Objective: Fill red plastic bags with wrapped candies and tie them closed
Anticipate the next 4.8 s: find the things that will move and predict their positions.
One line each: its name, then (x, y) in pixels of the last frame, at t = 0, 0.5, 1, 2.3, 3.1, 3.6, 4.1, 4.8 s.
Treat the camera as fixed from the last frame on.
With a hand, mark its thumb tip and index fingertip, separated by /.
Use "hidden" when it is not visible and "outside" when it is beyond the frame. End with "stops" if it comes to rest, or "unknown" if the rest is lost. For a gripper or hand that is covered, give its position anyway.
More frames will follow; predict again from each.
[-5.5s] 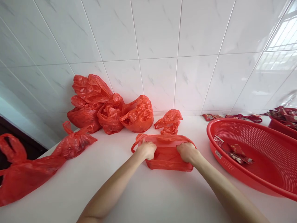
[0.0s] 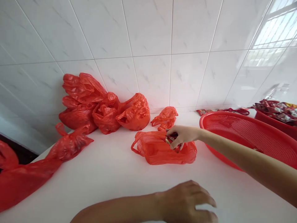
handful of wrapped candies: (174, 141) (164, 151) (167, 153) (165, 158) stops
red and white candy packet: hidden hidden (166, 152) (173, 148) (170, 149) (170, 146) stops
left hand: (207, 222)/(212, 221) (158, 163)/(159, 163) (167, 154)/(164, 153) (175, 150)/(172, 147) (168, 139)/(164, 149) (167, 137)/(160, 149) (163, 135)/(158, 148) (163, 134)/(164, 141)
right hand: (172, 149)/(174, 146) (175, 141)/(172, 148) (173, 151)/(167, 154) (173, 141)/(171, 147) (174, 147)/(176, 157) stops

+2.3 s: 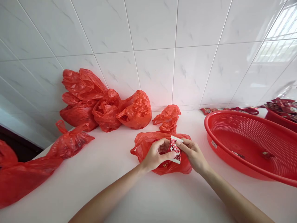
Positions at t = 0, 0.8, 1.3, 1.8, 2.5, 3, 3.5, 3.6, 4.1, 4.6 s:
red plastic bag: (162, 154) (162, 154) (162, 154) (162, 154) (162, 154) (162, 154) (162, 154) (162, 154) (165, 143) (165, 142)
handful of wrapped candies: (166, 163) (166, 163) (166, 163) (166, 163) (166, 163) (166, 163) (166, 163) (166, 163) (167, 147) (159, 137)
red and white candy packet: (175, 149) (172, 150) (173, 148) (171, 147) (171, 147) (167, 145) (160, 153) (160, 153) hidden hidden
left hand: (178, 152)/(174, 149) (170, 141)/(166, 150) (169, 139)/(161, 151) (165, 136)/(160, 150) (165, 134)/(166, 142) (164, 135)/(160, 145) (159, 140)/(159, 138) (159, 141)/(161, 137) (158, 148)/(161, 141) (148, 134)/(145, 134)
right hand: (176, 142)/(173, 148) (176, 149)/(179, 159) (176, 148)/(178, 158) (177, 148)/(178, 158) (177, 147)/(179, 159) (176, 147)/(177, 157) (174, 148)/(172, 148) (174, 151)/(172, 149) (177, 168)/(175, 158) (190, 137)/(191, 142)

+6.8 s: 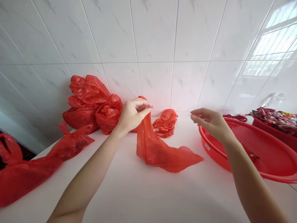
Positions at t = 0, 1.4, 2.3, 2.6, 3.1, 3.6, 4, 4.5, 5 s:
red plastic bag: (161, 151) (173, 139) (170, 140) (169, 142) (166, 147) (168, 143) (169, 140) (169, 141) (166, 140)
left hand: (150, 108)/(153, 107) (180, 118)/(177, 114) (172, 112)/(172, 108) (159, 114)/(160, 108) (176, 115)/(178, 113) (165, 121)/(166, 122) (169, 129)/(172, 133) (170, 131)/(170, 122) (166, 122)/(168, 123)
right hand: (191, 116)/(190, 115) (184, 111)/(180, 113) (182, 115)/(182, 123) (175, 114)/(176, 122) (166, 120)/(174, 127) (167, 116)/(168, 126) (168, 117)/(168, 124) (166, 121)/(178, 128) (167, 123)/(172, 129)

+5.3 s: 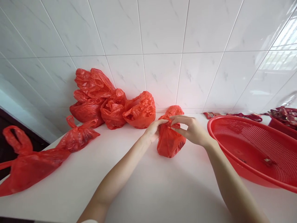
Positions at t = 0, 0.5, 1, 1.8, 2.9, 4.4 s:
red plastic bag: (170, 139) (166, 139) (168, 141) (162, 147) (166, 147) (127, 144)
left hand: (169, 121)/(169, 122) (163, 121)/(158, 127) (173, 118)/(170, 122) (165, 113)/(161, 117) (170, 116)/(166, 120) (120, 113)/(118, 113)

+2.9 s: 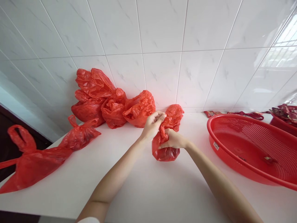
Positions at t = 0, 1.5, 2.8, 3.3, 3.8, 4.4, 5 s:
red plastic bag: (166, 145) (127, 142) (78, 147) stops
red plastic bag: (173, 115) (173, 115) (173, 115) (171, 115) (189, 116) (194, 125) (193, 124)
red plastic bag: hidden hidden (174, 113) (170, 111) (180, 107) (158, 120) (167, 125)
left hand: (169, 114)/(165, 118) (119, 112)/(118, 111) (175, 124)/(173, 117) (171, 122)/(169, 116) (181, 136)/(180, 122) (173, 130)/(172, 128) (161, 122)/(162, 124)
right hand: (157, 149)/(160, 143) (160, 145)/(158, 133) (176, 162)/(171, 161) (177, 162)/(173, 161) (186, 140)/(188, 127) (195, 134)/(191, 136) (196, 132)/(190, 135)

